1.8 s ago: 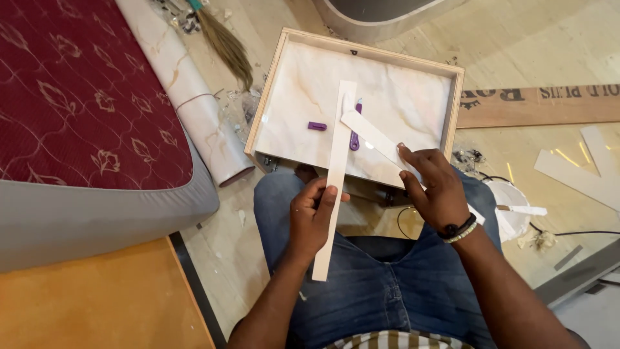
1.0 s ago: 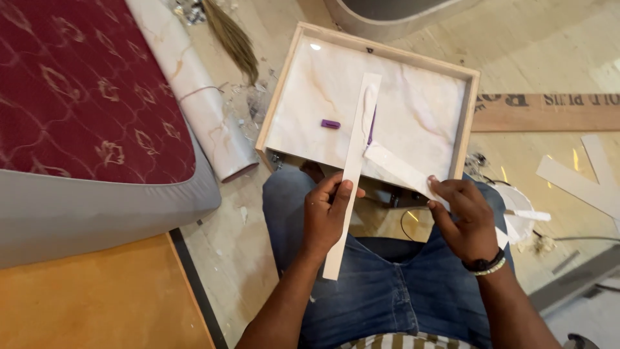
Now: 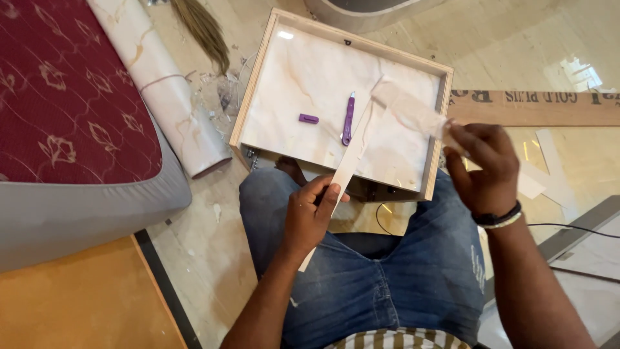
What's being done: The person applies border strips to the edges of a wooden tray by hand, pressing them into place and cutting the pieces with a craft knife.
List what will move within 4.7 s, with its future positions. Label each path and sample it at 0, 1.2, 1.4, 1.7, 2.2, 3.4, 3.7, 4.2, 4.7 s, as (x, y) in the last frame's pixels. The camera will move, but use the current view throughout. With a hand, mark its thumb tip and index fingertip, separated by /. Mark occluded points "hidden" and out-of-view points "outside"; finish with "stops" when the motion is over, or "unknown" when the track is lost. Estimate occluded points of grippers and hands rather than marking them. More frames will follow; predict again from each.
wide white laminate border strip: (346, 171) (332, 171) stops
narrow white glue-spreader strip: (453, 136) (408, 184) (411, 154) (399, 165) (406, 168) (397, 164) (384, 190) (390, 192) (405, 161)
left hand: (339, 186)/(343, 182) (328, 183)/(335, 181) (330, 184)/(336, 182) (328, 182)/(335, 180) (326, 182)/(333, 179) (331, 184)/(339, 181) (325, 186)/(335, 178) (326, 184)/(331, 176) (329, 183)/(332, 174)
right hand: (450, 148)/(454, 123) (402, 193)/(405, 171) (408, 161)/(408, 136) (397, 172)/(390, 149) (403, 177)/(404, 155) (394, 173)/(389, 149) (376, 194)/(375, 169) (383, 197)/(380, 172) (404, 176)/(402, 152)

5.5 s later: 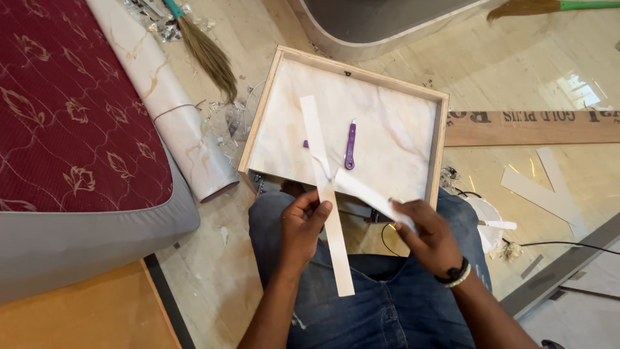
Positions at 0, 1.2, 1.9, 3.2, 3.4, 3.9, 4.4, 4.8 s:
wide white laminate border strip: (325, 193) (335, 190) (328, 193) (328, 188) (328, 187) (331, 173) (337, 172) (309, 165)
narrow white glue-spreader strip: (401, 217) (394, 177) (390, 228) (361, 223) (360, 224) (376, 193) (377, 207) (392, 220)
left hand: (330, 204)/(330, 193) (335, 216)/(337, 198) (328, 212)/(330, 194) (330, 209)/(327, 191) (331, 209)/(329, 192) (344, 215)/(343, 199) (345, 220)/(343, 197) (330, 210)/(325, 189)
right hand: (395, 222)/(392, 200) (391, 188)/(386, 168) (385, 233)/(380, 211) (355, 235)/(353, 205) (350, 234)/(351, 206) (373, 202)/(370, 180) (370, 214)/(363, 194) (386, 228)/(380, 206)

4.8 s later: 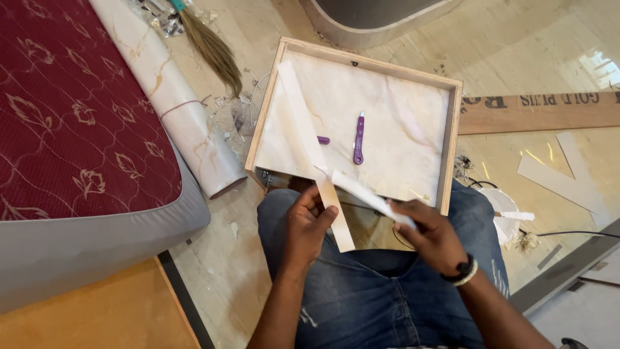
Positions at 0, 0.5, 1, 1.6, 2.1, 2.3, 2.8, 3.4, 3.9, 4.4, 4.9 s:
wide white laminate border strip: (315, 160) (344, 158) (330, 142) (337, 147) (338, 133) (345, 140) (320, 139) (328, 139) (317, 142) (292, 159) (289, 152)
narrow white glue-spreader strip: (399, 217) (396, 200) (404, 226) (380, 203) (401, 212) (389, 198) (394, 237) (375, 217) (371, 212) (360, 221) (351, 227)
left hand: (337, 207)/(331, 185) (355, 212)/(351, 186) (342, 208)/(337, 176) (347, 212)/(342, 181) (340, 207)/(333, 187) (340, 208)/(336, 189) (331, 205)/(327, 177) (332, 203)/(330, 177) (334, 201)/(326, 174) (290, 181)/(309, 164) (290, 180)/(305, 161)
right hand: (393, 225)/(388, 203) (388, 204)/(380, 186) (395, 229)/(393, 207) (374, 211)/(368, 191) (394, 220)/(390, 199) (381, 208)/(375, 188) (388, 238)/(385, 217) (369, 227)/(365, 204) (362, 220)/(365, 192) (355, 232)/(352, 202) (353, 234)/(342, 214)

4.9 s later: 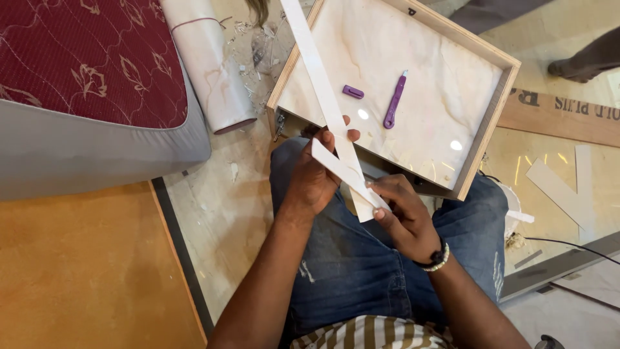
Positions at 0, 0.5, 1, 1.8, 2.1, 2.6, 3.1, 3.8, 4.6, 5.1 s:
wide white laminate border strip: (328, 105) (315, 112) (330, 107) (322, 115) (327, 112) (324, 112) (330, 109) (340, 111) (366, 128) (377, 135)
narrow white glue-spreader strip: (379, 203) (425, 232) (423, 193) (433, 231) (414, 209) (414, 212) (410, 213) (405, 236) (464, 144) (510, 124)
left hand: (324, 137)/(342, 120) (307, 127)/(325, 114) (324, 133)/(342, 120) (314, 127)/(330, 114) (322, 131)/(339, 118) (320, 131)/(335, 119) (328, 135)/(344, 122) (335, 131)/(352, 121) (344, 147)/(368, 147) (353, 153)/(372, 158)
right hand: (379, 211)/(372, 188) (423, 242)/(414, 222) (428, 204)/(414, 184) (437, 239)/(423, 218) (422, 220)/(409, 200) (419, 225)/(405, 205) (417, 227)/(407, 207) (413, 241)/(403, 221) (445, 152)/(449, 131) (475, 133)/(486, 111)

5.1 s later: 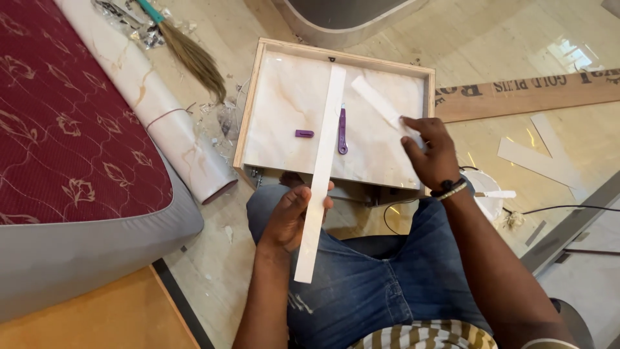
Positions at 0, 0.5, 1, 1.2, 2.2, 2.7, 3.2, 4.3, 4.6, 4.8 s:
wide white laminate border strip: (322, 171) (325, 176) (294, 177) (303, 186) (375, 180) (399, 187) (413, 190) (407, 194) (394, 188) (391, 185)
narrow white glue-spreader strip: (408, 131) (404, 129) (533, 194) (516, 222) (491, 199) (475, 208) stops
left hand: (306, 193)/(326, 191) (306, 195)/(326, 193) (278, 197)/(289, 198) (284, 216)/(298, 217) (359, 204)/(378, 206) (388, 200)/(398, 209) (398, 203)/(409, 210) (396, 207)/(402, 207) (386, 195)/(396, 194) (379, 193)/(394, 192)
right hand: (404, 140)/(404, 120) (402, 137)/(404, 117) (527, 197)/(535, 193) (509, 224)/(518, 220) (483, 202)/(495, 195) (604, 303)/(601, 309) outside (601, 261)/(545, 223) (443, 267)/(434, 216) (423, 264)/(425, 215)

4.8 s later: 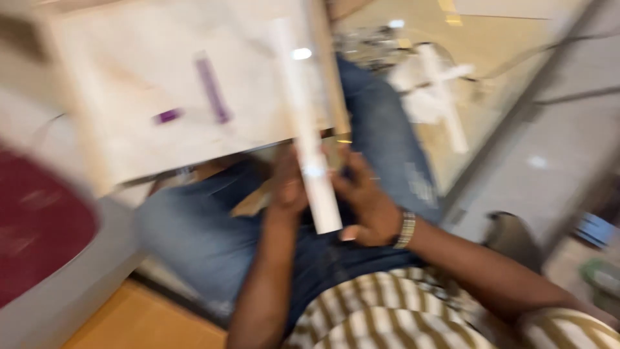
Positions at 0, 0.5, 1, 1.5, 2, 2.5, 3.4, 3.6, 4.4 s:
wide white laminate border strip: (305, 129) (288, 110) (280, 117) (272, 111) (278, 117) (273, 109) (308, 112) (309, 112) (276, 111)
left hand: (290, 148)/(316, 134) (273, 134)/(297, 126) (268, 139)/(291, 127) (263, 142)/(286, 127) (269, 139)/(290, 123) (267, 134)/(286, 119) (301, 141)/(321, 126) (304, 140)/(323, 124) (265, 138)/(286, 128)
right hand: (342, 235)/(329, 170) (352, 234)/(330, 171) (330, 220)/(324, 163) (332, 214)/(322, 167) (330, 213)/(319, 169) (334, 209)/(326, 164) (361, 176)/(334, 162) (367, 182)/(338, 174) (351, 184)/(325, 167)

